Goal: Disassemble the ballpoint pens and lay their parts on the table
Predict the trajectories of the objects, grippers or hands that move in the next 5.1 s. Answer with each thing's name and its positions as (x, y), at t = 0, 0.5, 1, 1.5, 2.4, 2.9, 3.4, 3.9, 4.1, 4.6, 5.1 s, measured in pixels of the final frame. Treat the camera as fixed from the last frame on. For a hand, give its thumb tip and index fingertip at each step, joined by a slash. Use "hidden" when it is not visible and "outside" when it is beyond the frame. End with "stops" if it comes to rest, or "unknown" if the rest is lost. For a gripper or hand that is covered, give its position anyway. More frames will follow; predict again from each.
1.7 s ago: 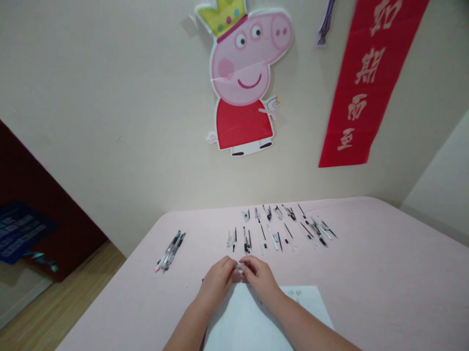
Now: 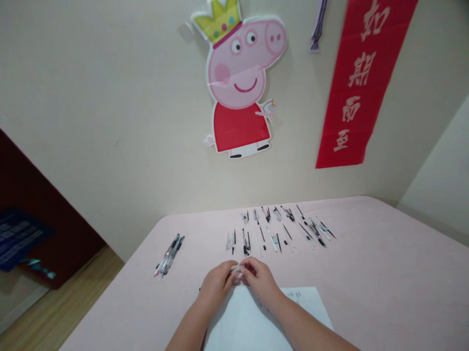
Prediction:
clear pen barrel: (227, 274) (219, 261) (218, 261) (221, 259) (222, 261) stops
small black pen end cap: (200, 289) (216, 280) (233, 271) (236, 270) (241, 269) (241, 266) (241, 266) (241, 266) (242, 267) hidden hidden
left hand: (235, 274)/(238, 269) (224, 257)/(227, 260) (212, 250)/(214, 248) (227, 260)/(226, 253) (230, 259)/(229, 261) (229, 259)/(229, 262) (229, 259)/(229, 262) (230, 259)/(228, 263) (230, 259)/(230, 263) (233, 262)/(234, 263) (233, 264)/(233, 259)

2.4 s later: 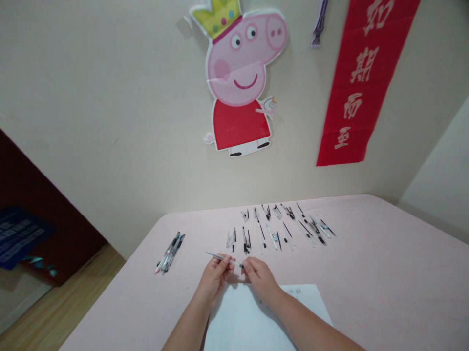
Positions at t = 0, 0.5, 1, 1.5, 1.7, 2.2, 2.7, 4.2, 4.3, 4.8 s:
clear pen barrel: (223, 258) (223, 258) (224, 259) (224, 259) (225, 260) (224, 260) (224, 260) (210, 258) (206, 257) (223, 268)
left hand: (230, 256)/(229, 259) (230, 257)/(230, 259) (230, 257)/(229, 260) (230, 256)/(229, 260) (231, 257)/(230, 260) (234, 260)/(235, 260) (234, 261)/(233, 257) (217, 251)/(216, 253) (209, 250)/(209, 252) (225, 257)/(227, 253)
right hand: (243, 262)/(243, 275) (241, 266)/(243, 268) (242, 270)/(242, 266) (243, 267)/(243, 270) (244, 267)/(244, 268) (244, 269)/(243, 269) (244, 267)/(243, 268) (247, 265)/(243, 268) (248, 264)/(244, 266) (248, 259)/(244, 264)

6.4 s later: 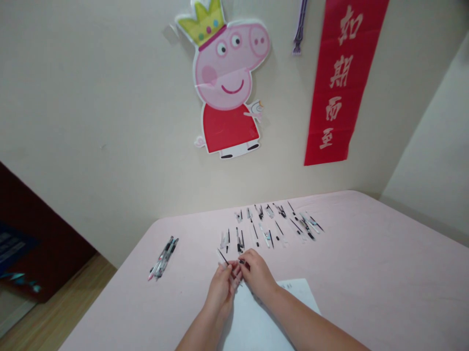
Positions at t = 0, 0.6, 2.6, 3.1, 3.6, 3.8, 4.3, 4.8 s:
clear pen barrel: (225, 265) (228, 258) hidden hidden hidden hidden (226, 215) (226, 215)
thin black ink refill: (224, 258) (229, 255) hidden hidden (228, 215) stops
small black pen end cap: (242, 261) (243, 256) hidden hidden hidden hidden (225, 219) (225, 219)
left hand: (233, 266)/(233, 263) (238, 261)/(237, 255) (234, 213)/(230, 211) (229, 211)/(225, 210) (233, 218)/(231, 213) (232, 222)/(233, 213) (223, 220)/(223, 213) (227, 262)/(227, 261)
right hand: (244, 265)/(236, 263) (243, 258)/(237, 255) (247, 252)/(240, 244) (248, 251)/(240, 244) (248, 251)/(240, 244) (248, 251)/(240, 244) (248, 252)/(240, 246) (241, 265)/(233, 269)

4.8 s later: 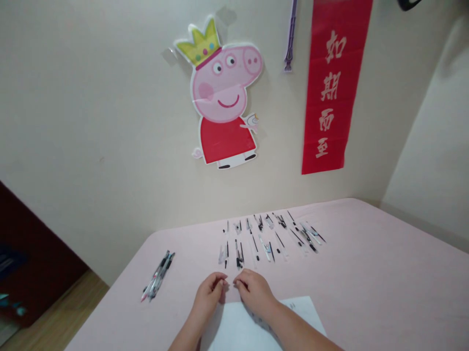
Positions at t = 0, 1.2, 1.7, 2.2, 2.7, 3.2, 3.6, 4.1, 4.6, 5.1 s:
clear pen barrel with black grip: hidden (171, 266) (173, 266) (175, 268) (207, 261) (232, 278) (223, 289) (224, 294) stops
clear pen cap with black clip: hidden hidden hidden hidden (215, 247) (243, 269) (233, 282) hidden hidden hidden
translucent grey pen: hidden (167, 275) (175, 282) stops
left hand: (226, 280)/(226, 278) (166, 283)/(168, 273) (169, 278)/(166, 282) (167, 282)/(166, 289) (198, 276)/(199, 280) (224, 289)/(225, 292) (228, 291)/(232, 287) (230, 289)/(235, 291) (231, 290)/(237, 287) (230, 290)/(238, 286)
right hand: (240, 283)/(232, 287) (236, 284)/(238, 297) (236, 284)/(238, 297) (237, 284)/(238, 297) (237, 274)/(235, 282) (245, 259)/(244, 263) (231, 278)/(233, 280) (229, 281)/(233, 285) stops

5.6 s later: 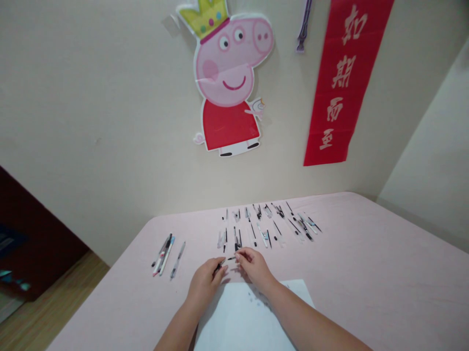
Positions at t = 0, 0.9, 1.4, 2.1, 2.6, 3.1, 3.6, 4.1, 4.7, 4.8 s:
clear pen barrel with black grip: (216, 271) (220, 274) (220, 274) (217, 270) (220, 271) (207, 266) (227, 281) (228, 280) (220, 277) (220, 277)
black ink refill: hidden hidden hidden hidden hidden (243, 245) (232, 274) (229, 276) (221, 279) (221, 279)
clear pen cap with black clip: (232, 257) hidden hidden (237, 269) (237, 269) (237, 269) (237, 269) (238, 267) (239, 266) hidden
left hand: (224, 268)/(227, 260) (226, 275)/(226, 271) (227, 272)/(230, 277) (223, 267)/(227, 266) (227, 269)/(232, 266) (216, 265)/(218, 262) (234, 265)/(236, 266) (229, 265)/(231, 263) (223, 265)/(222, 262) (223, 266)/(222, 262)
right hand: (235, 256)/(235, 257) (234, 261)/(233, 261) (234, 268)/(231, 269) (239, 259)/(234, 256) (233, 259)/(232, 261) (252, 239)/(252, 242) (235, 253)/(235, 257) (231, 265)/(229, 265) (240, 267)/(236, 267) (239, 263)/(235, 263)

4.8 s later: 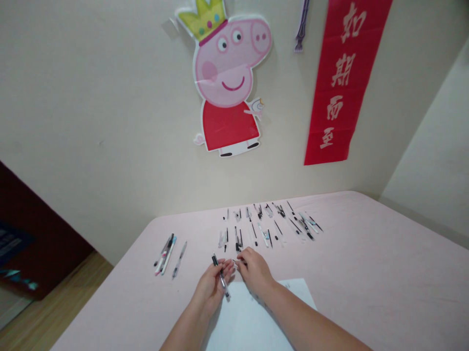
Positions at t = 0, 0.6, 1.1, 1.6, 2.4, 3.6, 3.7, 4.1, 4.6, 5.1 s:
clear pen barrel with black grip: (221, 276) (231, 275) (208, 222) (215, 212) (215, 212) (213, 216) stops
black ink refill: (222, 278) (232, 277) hidden hidden hidden (218, 217) stops
left hand: (224, 265)/(223, 261) (232, 259)/(232, 257) (213, 217)/(213, 217) (219, 211)/(216, 210) (218, 214)/(216, 207) (213, 217)/(214, 209) (214, 217)/(215, 209) (215, 216)/(215, 210) (212, 255)/(213, 256) (188, 260)/(191, 256)
right hand: (240, 263)/(236, 262) (236, 264)/(228, 259) (240, 259)/(233, 253) (241, 259)/(234, 253) (242, 258)/(235, 252) (242, 256)/(235, 250) (242, 256)/(235, 250) (243, 256)/(235, 251) (244, 271)/(237, 277) (243, 272)/(234, 278)

